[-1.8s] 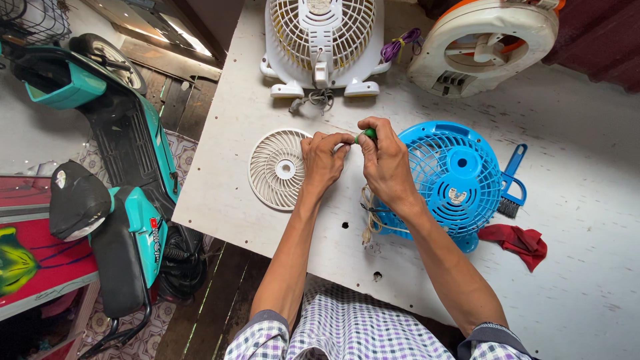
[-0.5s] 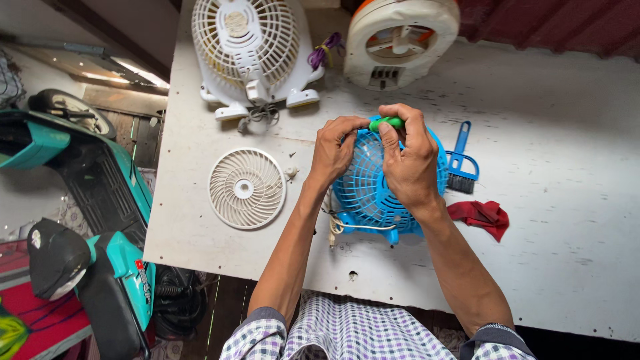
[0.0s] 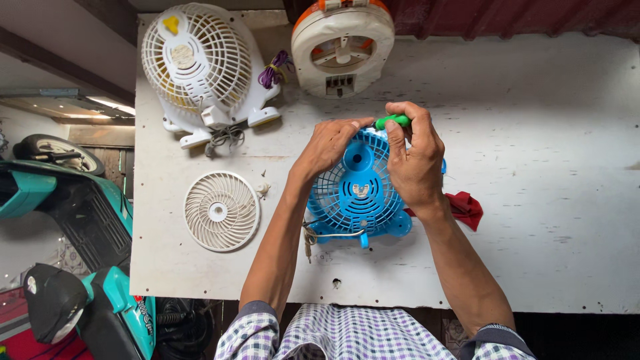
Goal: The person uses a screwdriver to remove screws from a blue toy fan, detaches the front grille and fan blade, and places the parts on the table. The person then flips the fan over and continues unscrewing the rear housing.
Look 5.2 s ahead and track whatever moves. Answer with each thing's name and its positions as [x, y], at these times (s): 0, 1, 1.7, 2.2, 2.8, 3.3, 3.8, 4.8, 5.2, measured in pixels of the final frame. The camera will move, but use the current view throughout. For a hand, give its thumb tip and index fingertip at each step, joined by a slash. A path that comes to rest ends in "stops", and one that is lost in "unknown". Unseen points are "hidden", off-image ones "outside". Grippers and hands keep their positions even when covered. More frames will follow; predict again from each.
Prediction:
green-handled screwdriver: [391, 122] [407, 106] [399, 105] [395, 101] [399, 103] [398, 105] stops
left hand: [354, 123]/[369, 120] [378, 95]/[384, 116] [378, 92]/[382, 114] [371, 95]/[376, 120] [371, 90]/[376, 119] [373, 94]/[376, 123] [370, 95]/[363, 127] [371, 93]/[378, 122] [372, 94]/[379, 120]
right hand: [388, 121]/[394, 108] [403, 106]/[407, 93] [389, 107]/[392, 89] [386, 110]/[389, 80] [387, 106]/[391, 94] [386, 113]/[392, 83] [379, 115]/[393, 104] [384, 114]/[385, 88] [382, 112]/[385, 93]

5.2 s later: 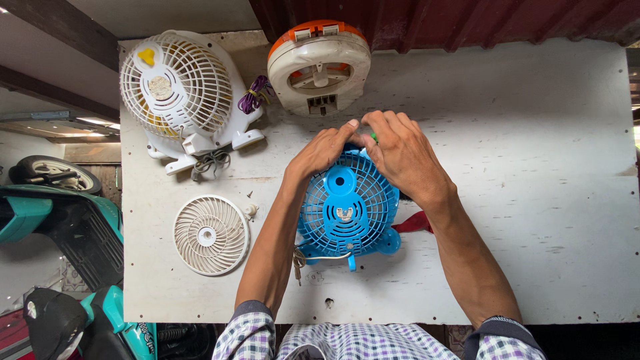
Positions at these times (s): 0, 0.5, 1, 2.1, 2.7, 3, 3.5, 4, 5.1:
green-handled screwdriver: [374, 136] [373, 135] [377, 133] [378, 135] [378, 135] [379, 135] [381, 134] [375, 136] [257, 191]
left hand: [352, 120]/[363, 142] [351, 120]/[360, 143] [352, 120]/[358, 145] [353, 120]/[361, 145] [351, 119]/[359, 146] [351, 119]/[359, 146] [351, 120]/[358, 147] [350, 119]/[357, 147] [242, 170]/[268, 179]
right hand: [361, 142]/[364, 122] [363, 141]/[362, 119] [365, 137]/[369, 121] [364, 141]/[367, 121] [366, 139]/[366, 119] [367, 142]/[368, 117] [371, 140]/[368, 118] [376, 140]/[367, 122] [262, 195]/[245, 181]

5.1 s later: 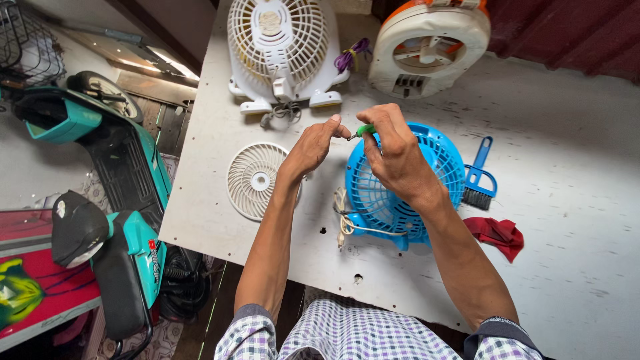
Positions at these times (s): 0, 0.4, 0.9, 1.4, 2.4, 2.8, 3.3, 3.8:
green-handled screwdriver: [365, 130] [315, 144] [302, 148] [324, 146] [355, 161] [352, 163] stops
small metal screw: [349, 139] [301, 152] [300, 156] [301, 158] [304, 164] stops
left hand: [334, 117]/[346, 136] [299, 130]/[314, 148] [292, 135]/[305, 153] [310, 135]/[321, 144] [334, 164]/[344, 159] [334, 165]/[345, 162] [340, 177]/[345, 162] [342, 177]/[345, 163]
right hand: [366, 136]/[360, 116] [318, 150]/[310, 135] [304, 153]/[299, 143] [323, 151]/[321, 136] [348, 164]/[348, 151] [343, 167]/[346, 149] [340, 168]/[345, 150] [343, 162]/[348, 150]

